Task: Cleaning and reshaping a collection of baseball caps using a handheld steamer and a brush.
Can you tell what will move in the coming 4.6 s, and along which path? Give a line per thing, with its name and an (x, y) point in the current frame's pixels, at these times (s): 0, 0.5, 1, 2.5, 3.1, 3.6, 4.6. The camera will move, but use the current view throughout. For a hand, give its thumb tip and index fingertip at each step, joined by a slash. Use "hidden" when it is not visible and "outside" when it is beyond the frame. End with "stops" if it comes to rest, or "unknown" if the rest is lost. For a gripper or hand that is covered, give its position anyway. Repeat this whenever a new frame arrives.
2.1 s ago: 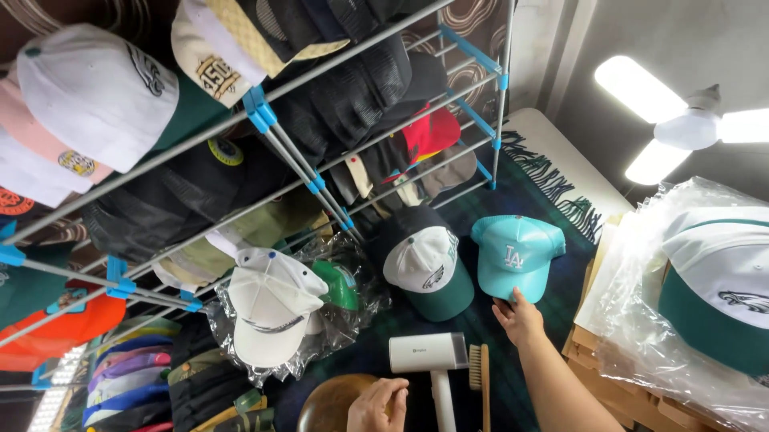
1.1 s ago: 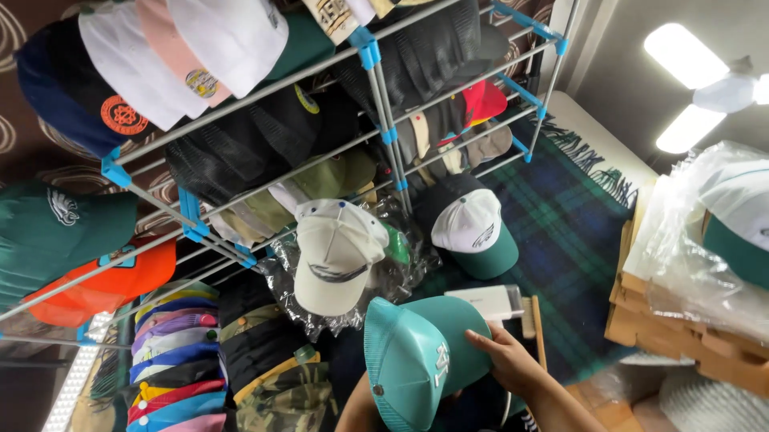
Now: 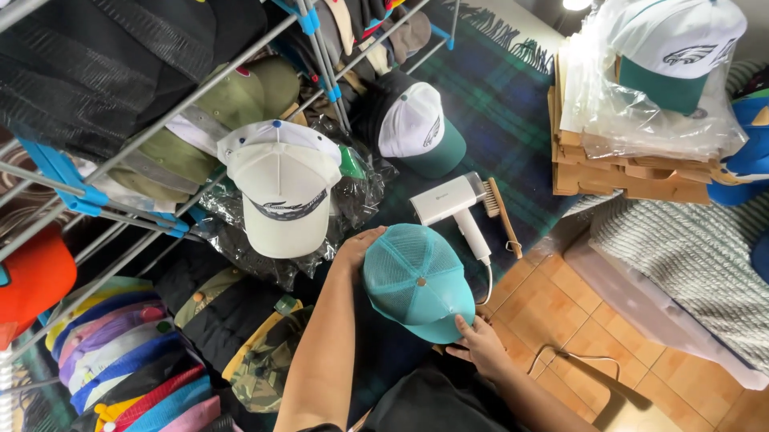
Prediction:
wooden bristle brush: (501, 215) (501, 215) (502, 203) (491, 305) (416, 286) (360, 324) (456, 236)
left hand: (385, 228)/(389, 231) (344, 274)/(367, 263) (453, 306)/(380, 309) (443, 321)/(379, 316) (441, 325)/(379, 317) (437, 323)/(417, 316) (439, 326)/(428, 330)
right hand: (458, 314)/(453, 313) (522, 270)/(516, 271) (509, 230)/(508, 228) (514, 324)/(505, 303) (463, 280)/(438, 275) (387, 275)/(378, 297) (481, 248)/(473, 235)

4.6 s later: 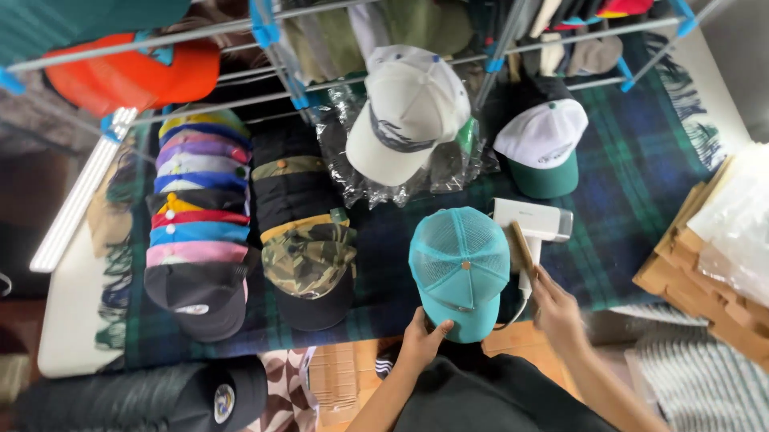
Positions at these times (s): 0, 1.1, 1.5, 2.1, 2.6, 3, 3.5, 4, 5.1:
wooden bristle brush: (523, 254) (522, 282) (450, 338) (511, 381) (519, 297) (542, 285) (458, 269) (390, 298) (569, 253)
left hand: (451, 319)/(438, 317) (446, 320)/(428, 308) (411, 303)/(436, 317) (424, 304)/(434, 320) (427, 327)/(429, 327) (436, 325)/(433, 327) stops
right hand: (535, 282)/(533, 266) (502, 308)/(516, 287) (459, 371)/(452, 352) (495, 413)/(505, 388) (497, 327)/(511, 309) (514, 333)/(522, 312) (489, 294)/(479, 291) (444, 287)/(420, 290) (589, 274)/(568, 251)

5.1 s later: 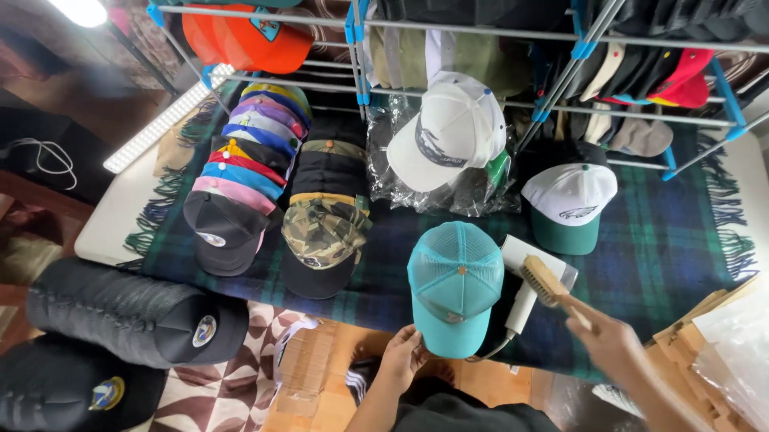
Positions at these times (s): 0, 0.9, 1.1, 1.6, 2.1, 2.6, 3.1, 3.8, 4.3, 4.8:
wooden bristle brush: (554, 292) (452, 212) (497, 234) (563, 342) (565, 329) stops
white handheld steamer: (531, 274) (531, 274) (531, 274) (531, 274) (541, 269) (567, 265) (582, 298) (555, 288) (490, 215) (378, 212)
left hand: (418, 332)/(421, 329) (424, 330)/(424, 319) (418, 326)/(420, 319) (417, 313)/(418, 315) (417, 313)/(418, 312) (414, 314)/(416, 314) (414, 312)/(417, 316) (418, 314)/(416, 318) (417, 319)/(421, 316) (407, 321)/(415, 315)
right hand: (571, 325)/(559, 300) (481, 231)/(460, 217) (518, 271)/(515, 252) (559, 364)/(533, 373) (520, 309)/(534, 310) (544, 314)/(545, 306) (541, 357)/(541, 345) (530, 352)/(547, 329) (524, 272)/(530, 232) (436, 234)/(426, 202)

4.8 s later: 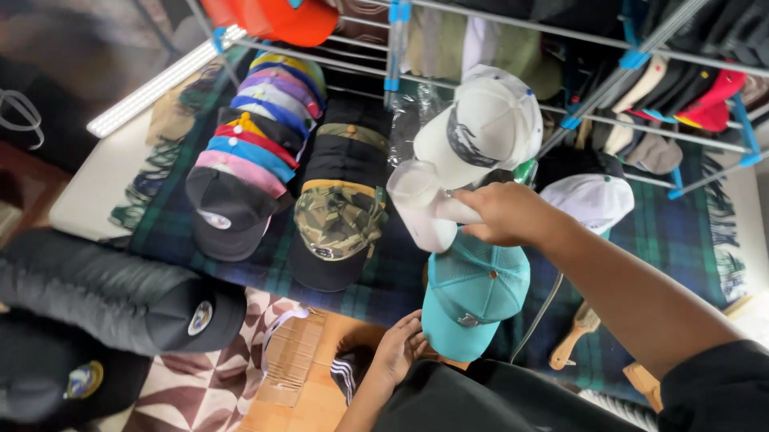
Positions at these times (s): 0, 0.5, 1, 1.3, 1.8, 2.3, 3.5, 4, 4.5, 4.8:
turquoise mesh baseball cap: (476, 294) (475, 287) (468, 292) (466, 290) (465, 287) (468, 282) (464, 287) (471, 277) (465, 295) (463, 297)
white handheld steamer: (424, 206) (431, 195) (581, 241) (588, 322) (500, 351) (454, 328) (514, 365) (555, 317) (587, 256) (544, 218)
left hand: (417, 317)/(423, 311) (409, 319)/(418, 314) (415, 309)/(426, 310) (421, 298)/(430, 309) (419, 286)/(435, 307) (395, 293)/(410, 308) (400, 295)/(425, 305) (412, 281)/(440, 298) (406, 276)/(430, 300) (409, 274)/(430, 299)
right hand: (467, 233)/(456, 198) (470, 213)/(460, 185) (586, 291)/(603, 260) (566, 393)/(585, 358) (483, 404)/(496, 370) (454, 362)/(454, 332) (524, 371)/(500, 362) (525, 361)/(541, 324) (558, 321)/(585, 286) (528, 276)/(546, 247)

